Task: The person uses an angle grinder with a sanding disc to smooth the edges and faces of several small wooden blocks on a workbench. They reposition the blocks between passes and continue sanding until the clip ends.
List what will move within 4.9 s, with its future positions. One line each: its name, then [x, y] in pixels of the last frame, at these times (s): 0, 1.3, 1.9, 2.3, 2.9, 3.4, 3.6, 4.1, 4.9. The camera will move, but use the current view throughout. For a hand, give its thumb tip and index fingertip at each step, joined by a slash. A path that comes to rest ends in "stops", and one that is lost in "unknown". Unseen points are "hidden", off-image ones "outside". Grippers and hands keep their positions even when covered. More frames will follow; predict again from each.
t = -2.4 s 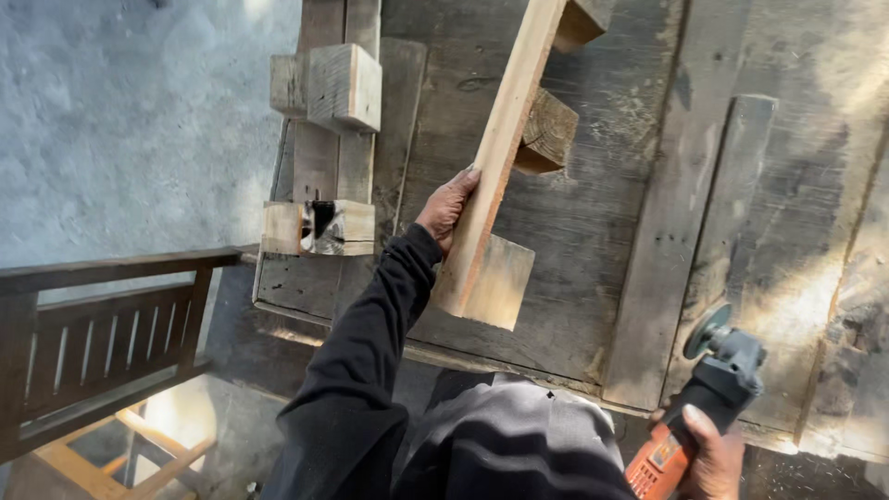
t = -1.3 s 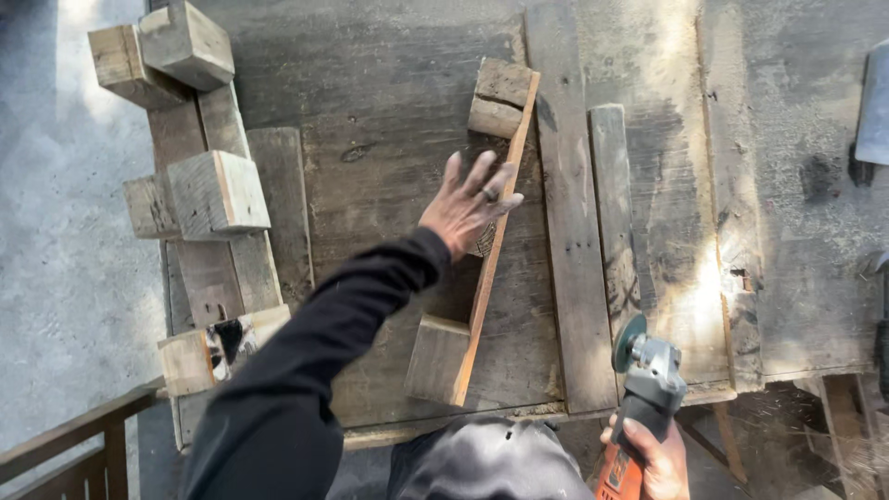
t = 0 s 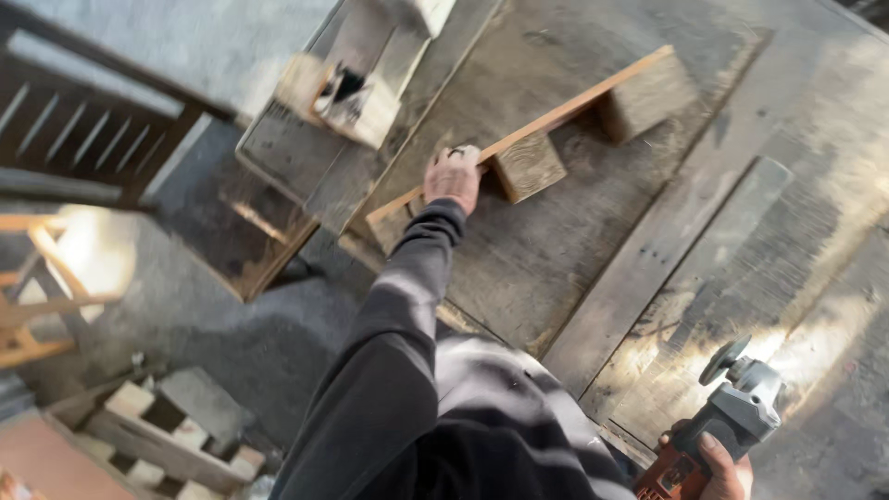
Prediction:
orange and grey angle grinder: [715, 424] [612, 341] [525, 300] [467, 307] [419, 308] [419, 300] [425, 286] [421, 297] [399, 287]
wooden plank with three blocks: [520, 149] [519, 183] [499, 178] stops
left hand: [486, 151]/[482, 143] [449, 203]/[461, 180] [506, 335]/[525, 331] [481, 315]/[489, 304] [427, 313]/[437, 313] [428, 303]/[437, 296] [432, 297]/[442, 293] [431, 298]/[438, 292] [406, 290]/[417, 288]
right hand: [708, 425]/[699, 406] [591, 350]/[602, 341] [512, 331]/[524, 292] [458, 351]/[483, 302] [398, 365]/[442, 314] [396, 352]/[438, 293] [410, 345]/[451, 290] [404, 348]/[445, 291] [384, 343]/[424, 295]

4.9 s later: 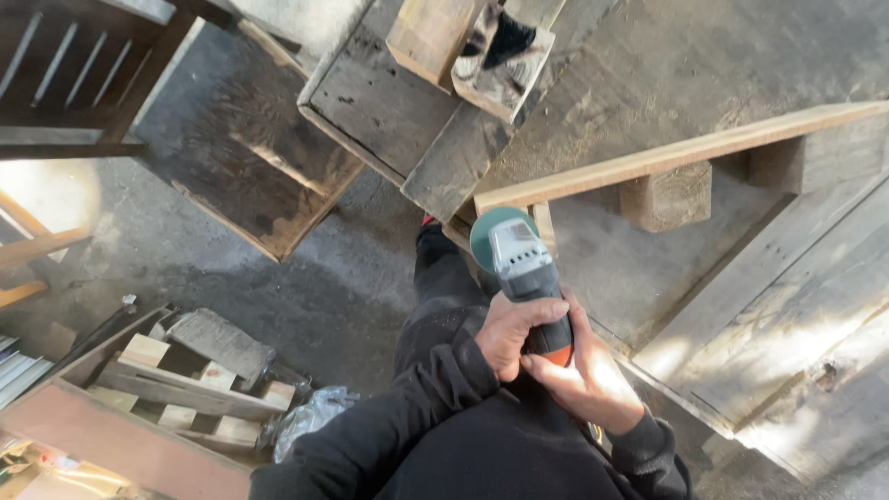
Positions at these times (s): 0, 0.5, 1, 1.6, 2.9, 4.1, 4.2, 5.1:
orange and grey angle grinder: [536, 296] [528, 312] [557, 306] [572, 297] [585, 324] [585, 320] [563, 320] [584, 289]
left hand: [560, 310]/[562, 301] [548, 316]/[546, 301] [579, 325]/[581, 314] [595, 313]/[596, 305] [607, 340]/[608, 328] [602, 338]/[606, 321] [581, 339]/[582, 319] [606, 303]/[607, 294]
right hand: [532, 365]/[552, 297] [526, 374]/[552, 295] [550, 377]/[575, 306] [563, 363]/[584, 295] [573, 388]/[598, 316] [575, 381]/[604, 307] [557, 383]/[581, 306] [573, 355]/[600, 285]

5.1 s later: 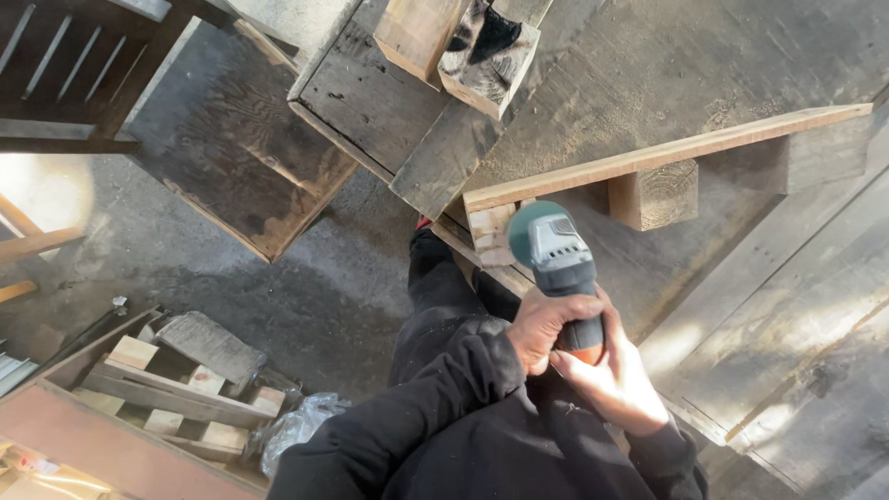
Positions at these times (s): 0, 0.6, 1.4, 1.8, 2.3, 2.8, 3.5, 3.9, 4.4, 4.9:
orange and grey angle grinder: [571, 290] [570, 319] [528, 315] [515, 314] [523, 291] [535, 302] [578, 269] [618, 260] [636, 258] [528, 290]
left hand: [593, 304]/[594, 296] [592, 333]/[595, 325] [548, 322]/[550, 307] [537, 322]/[538, 307] [544, 309]/[546, 297] [555, 307]/[559, 294] [596, 278]/[599, 263] [639, 274]/[639, 264] [663, 265]/[661, 257] [551, 295]/[554, 284]
right hand: [560, 357]/[588, 287] [559, 383]/[584, 311] [522, 376]/[554, 298] [511, 376]/[543, 295] [518, 362]/[546, 290] [526, 359]/[557, 284] [573, 329]/[615, 257] [611, 322]/[647, 250] [621, 312]/[650, 253] [520, 349]/[546, 285]

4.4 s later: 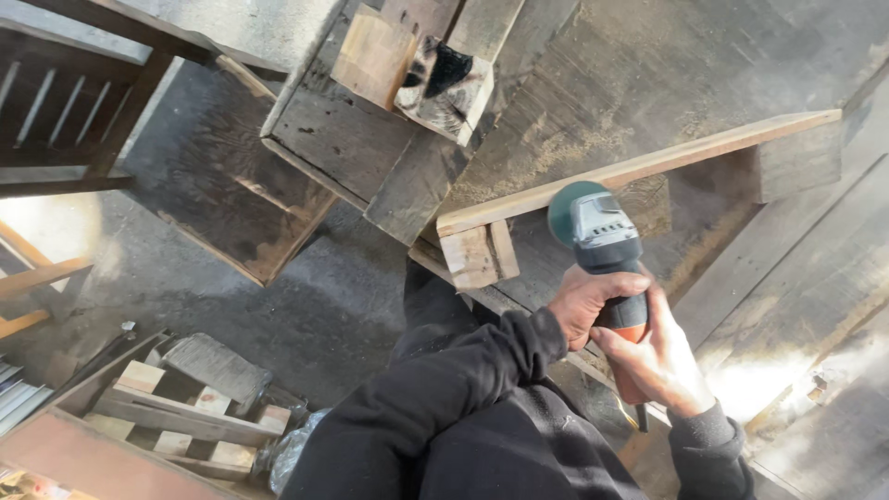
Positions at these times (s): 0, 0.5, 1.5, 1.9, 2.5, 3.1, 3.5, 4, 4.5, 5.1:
orange and grey angle grinder: [614, 275] [504, 313] [546, 340] [510, 348] [527, 338] [524, 347] [522, 357] [526, 327] [520, 336] [501, 335]
left hand: [639, 283]/[639, 273] [525, 318]/[530, 306] [562, 356]/[566, 342] [525, 360]/[525, 335] [541, 352]/[546, 332] [540, 367]/[547, 359] [536, 369]/[545, 365] [544, 350]/[548, 348] [543, 348]/[548, 337] [517, 355]/[524, 348]
right hand: [600, 331]/[629, 268] [497, 375]/[523, 306] [532, 400]/[568, 330] [510, 407]/[533, 329] [519, 401]/[557, 324] [510, 417]/[517, 382] [507, 411]/[529, 366] [509, 397]/[534, 343] [502, 399]/[538, 326] [493, 408]/[528, 334]

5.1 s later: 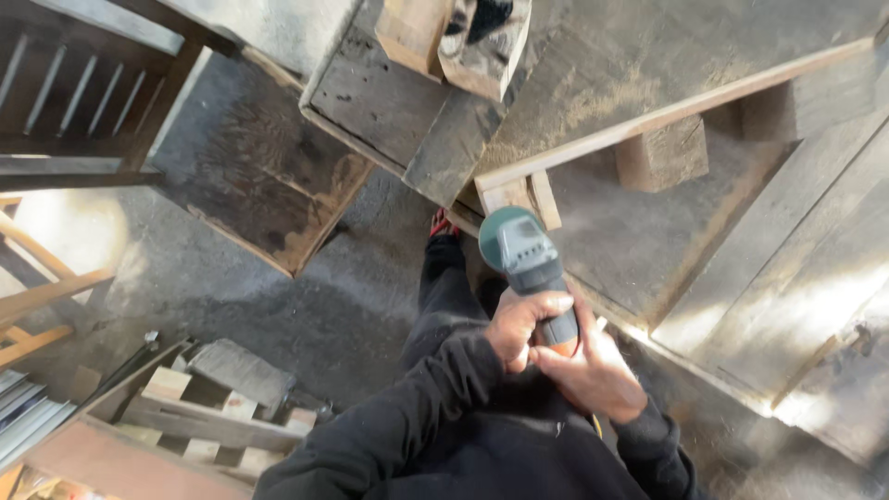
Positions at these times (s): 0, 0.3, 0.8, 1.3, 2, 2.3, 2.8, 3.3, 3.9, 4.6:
orange and grey angle grinder: [542, 289] [539, 285] [543, 266] [552, 276] [552, 323] [537, 309] [597, 302] [593, 260] [680, 213] [729, 206]
left hand: [560, 306]/[565, 300] [558, 301]/[564, 293] [563, 278]/[566, 269] [573, 286]/[576, 277] [571, 334]/[575, 322] [556, 320]/[558, 303] [613, 313]/[616, 306] [609, 272]/[611, 265] [695, 214]/[693, 211] [754, 207]/[749, 207]
right hand: [540, 360]/[567, 288] [535, 357]/[539, 306] [541, 334]/[573, 268] [538, 339]/[573, 277] [551, 385]/[575, 311] [541, 373]/[560, 295] [577, 359]/[618, 292] [583, 320]/[619, 249] [680, 270]/[706, 194] [718, 257]/[748, 194]

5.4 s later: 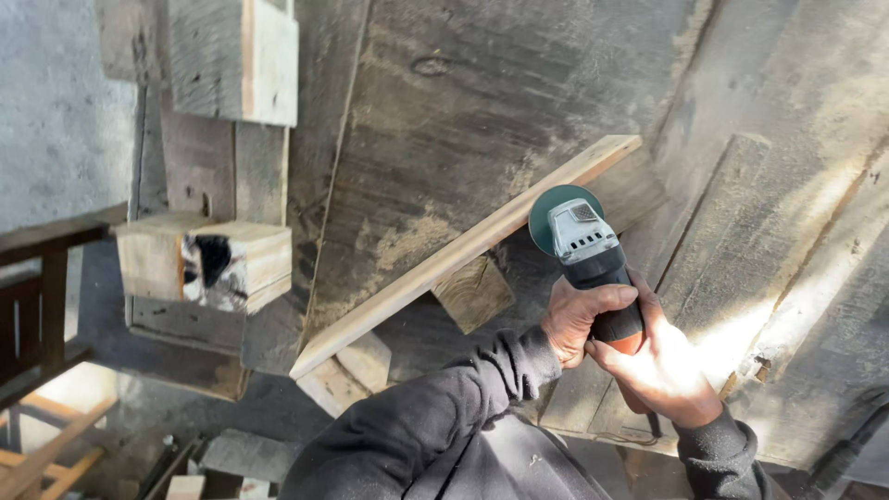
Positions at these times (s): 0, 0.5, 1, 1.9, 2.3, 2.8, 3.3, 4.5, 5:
orange and grey angle grinder: [604, 287] [583, 285] [590, 265] [592, 262] [604, 274] [633, 295] [648, 273] [600, 293] [518, 323]
left hand: [624, 294]/[623, 279] [613, 293]/[607, 281] [617, 271]/[614, 259] [628, 286]/[624, 283] [643, 282]/[640, 272] [660, 298]/[660, 282] [670, 283]/[669, 272] [626, 299]/[622, 282] [539, 327]/[534, 312]
right hand: [596, 345]/[629, 278] [568, 349]/[592, 277] [571, 328]/[593, 256] [573, 326]/[606, 278] [587, 337]/[608, 285] [622, 351]/[661, 279] [629, 338]/[668, 263] [589, 354]/[609, 295] [516, 387]/[528, 304]

